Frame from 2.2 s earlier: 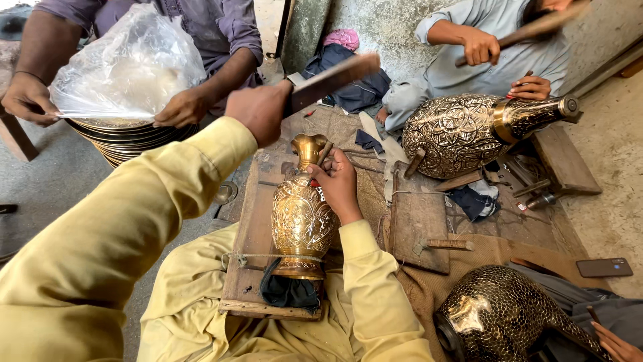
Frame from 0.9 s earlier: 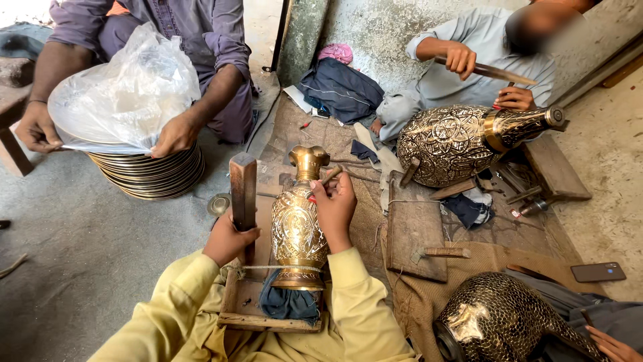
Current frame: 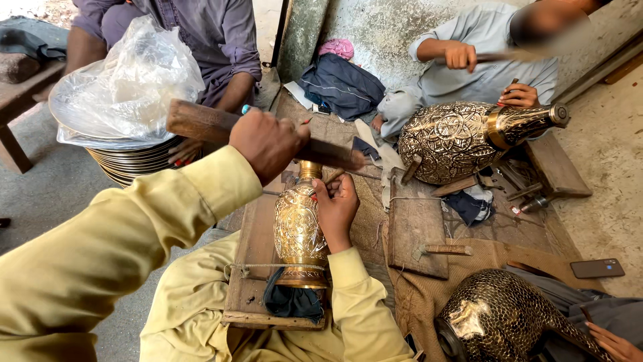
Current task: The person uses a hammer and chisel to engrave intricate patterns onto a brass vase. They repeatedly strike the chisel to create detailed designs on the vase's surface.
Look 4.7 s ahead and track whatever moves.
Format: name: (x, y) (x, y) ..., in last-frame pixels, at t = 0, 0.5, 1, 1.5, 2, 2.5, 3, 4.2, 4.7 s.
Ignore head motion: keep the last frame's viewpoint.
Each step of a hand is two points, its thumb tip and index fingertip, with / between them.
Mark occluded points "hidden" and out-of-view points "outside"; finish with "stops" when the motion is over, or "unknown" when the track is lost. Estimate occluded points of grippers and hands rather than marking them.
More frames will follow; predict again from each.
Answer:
flat wooden mallet stick: (263, 135) (271, 139) (258, 137) (248, 140) (265, 135) (264, 133) (257, 143) (238, 149) (233, 163)
small metal chisel: (331, 183) (331, 182) (327, 178) (323, 178) (322, 177) (319, 174) (318, 175) (311, 175) (308, 178)
left hand: (296, 138)/(300, 131) (297, 133)/(303, 123) (282, 133)/(288, 127) (267, 133)/(276, 127) (270, 135)/(280, 123) (267, 136)/(277, 122) (260, 145)/(270, 132) (234, 155)/(248, 132) (224, 171)/(239, 143)
right hand: (315, 179)/(326, 182) (315, 180)/(325, 181) (312, 180)/(322, 179) (310, 182)/(318, 178) (308, 182)/(317, 179) (306, 183)/(313, 179) (305, 184)/(313, 178) (299, 188)/(308, 181) (298, 191)/(305, 183)

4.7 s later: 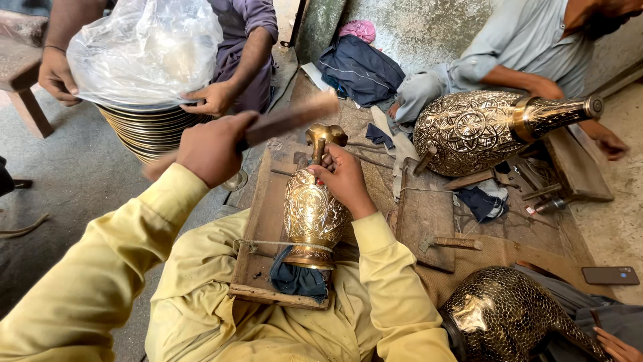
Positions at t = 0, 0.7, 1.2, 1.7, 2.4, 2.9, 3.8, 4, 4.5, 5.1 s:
flat wooden mallet stick: (244, 135) (259, 176) (258, 173) (257, 177) (265, 202) (263, 204) (250, 176) (242, 185) (264, 180) (264, 191)
small metal chisel: (318, 156) (406, 179) (392, 250) (385, 281) (360, 212) (351, 215) hidden hidden hidden (349, 208)
left hand: (235, 143)/(252, 115) (284, 187)/(272, 170) (278, 184)/(271, 163) (278, 191)/(265, 181) (285, 203)/(280, 200) (282, 206)/(277, 200) (268, 198)/(258, 185) (272, 201)/(266, 187) (285, 194)/(275, 193) (278, 201)/(279, 191)
right hand: (308, 168)/(316, 161) (390, 211)/(398, 198) (495, 281)/(489, 283) (374, 276)/(369, 273) (348, 209)/(341, 205) (345, 212)/(339, 216) (376, 281)/(378, 283) (373, 317)/(377, 310) (354, 228)/(350, 218) (343, 208)/(341, 197)

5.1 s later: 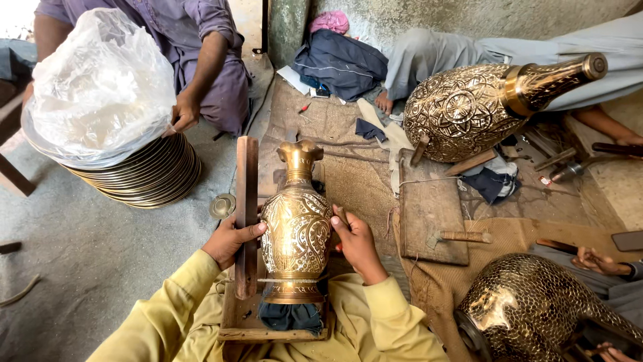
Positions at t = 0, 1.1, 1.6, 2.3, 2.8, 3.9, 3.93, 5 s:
flat wooden mallet stick: (246, 216) (234, 198) (223, 144) (254, 109) (254, 121) (257, 110) (257, 109) (254, 116)
small metal chisel: (341, 216) (336, 175) (315, 165) (318, 161) (317, 161) (314, 161) (314, 162) (309, 164)
left hand: (262, 224)/(264, 212) (255, 224)/(247, 202) (218, 146)/(236, 126) (254, 116)/(271, 106) (254, 130)/(272, 117) (247, 128)/(260, 116) (248, 128)/(261, 116) (244, 142)/(254, 113)
right hand: (334, 218)/(332, 206) (327, 181)/(330, 168) (303, 174)/(312, 156) (306, 171)/(314, 152) (305, 170)/(312, 153) (303, 174)/(308, 155) (303, 174)/(308, 155) (302, 179)/(305, 162)

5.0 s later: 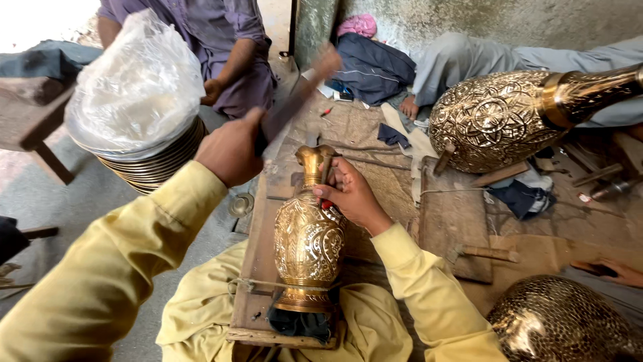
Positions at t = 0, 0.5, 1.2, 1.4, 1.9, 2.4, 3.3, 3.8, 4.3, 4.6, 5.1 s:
flat wooden mallet stick: (269, 126) (255, 124) (250, 125) (253, 124) (235, 134) (239, 135) (241, 170) (247, 166) (253, 165) (223, 177) (235, 222)
small metal chisel: (323, 175) (324, 176) (321, 177) (324, 174) (321, 179) (322, 179) (319, 182) (319, 185) (319, 188) (318, 190) (303, 164)
left hand: (258, 152)/(269, 123) (259, 152)/(255, 107) (248, 162)/(257, 125) (249, 163)/(253, 124) (239, 172)/(241, 140) (242, 179)/(242, 144) (238, 192)/(240, 159) (246, 191)/(246, 160) (251, 196)/(246, 161) (246, 204)/(236, 173) (265, 238)/(257, 225)
right hand: (316, 191)/(320, 173) (317, 190)/(317, 172) (315, 191)/(316, 176) (318, 190)/(317, 172) (317, 196)/(313, 176) (318, 196)/(316, 178) (317, 201)/(311, 179) (318, 203)/(310, 184) (318, 206)/(308, 186) (321, 207)/(309, 188) (298, 174)/(297, 162)

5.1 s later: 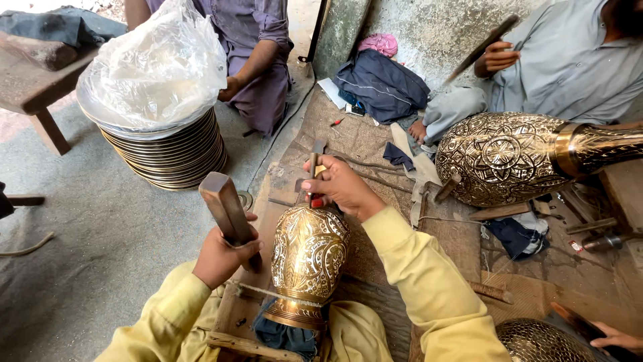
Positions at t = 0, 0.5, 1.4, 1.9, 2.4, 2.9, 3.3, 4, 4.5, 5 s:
flat wooden mallet stick: (232, 221) (219, 170) (217, 172) (199, 150) (220, 166) (201, 157) (207, 181) (205, 191) (209, 179) (209, 192)
small metal chisel: (311, 174) (302, 176) (300, 179) (301, 175) (299, 178) stops
left hand: (261, 243)/(254, 228) (223, 197)/(227, 157) (210, 191)/(230, 164) (219, 166)/(213, 147) (218, 187)/(226, 158) (211, 181)/(212, 153) (207, 202)/(221, 173) (208, 201)/(222, 169) (210, 193)/(209, 161) (212, 200)/(216, 167)
right hand: (305, 184)/(306, 170) (296, 186)/(294, 172) (296, 190)/(295, 179) (295, 187)/(295, 173) (295, 191)/(294, 179) stops

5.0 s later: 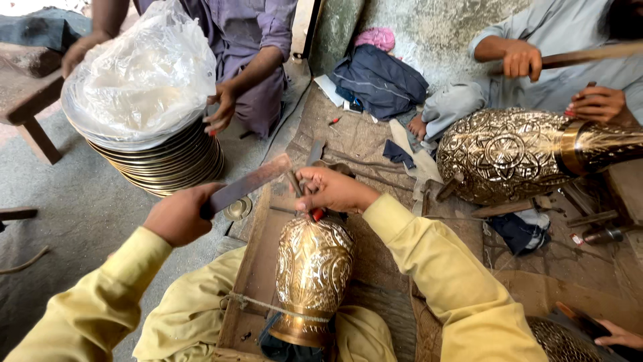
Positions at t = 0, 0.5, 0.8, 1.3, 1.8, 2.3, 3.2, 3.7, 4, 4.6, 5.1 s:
flat wooden mallet stick: (209, 205) (205, 208) (204, 192) (207, 192) (208, 197) (183, 202) (193, 190) (184, 188) (205, 206) (195, 190) (204, 206)
left hand: (213, 213)/(215, 179) (208, 224)/(218, 186) (207, 216)/(209, 178) (208, 218)/(211, 179) (212, 224)/(216, 185) (188, 216)/(200, 170) (214, 223)/(210, 184) (213, 218)/(207, 191) (211, 220)/(204, 188) (209, 215)/(197, 183) (208, 219)/(202, 180)

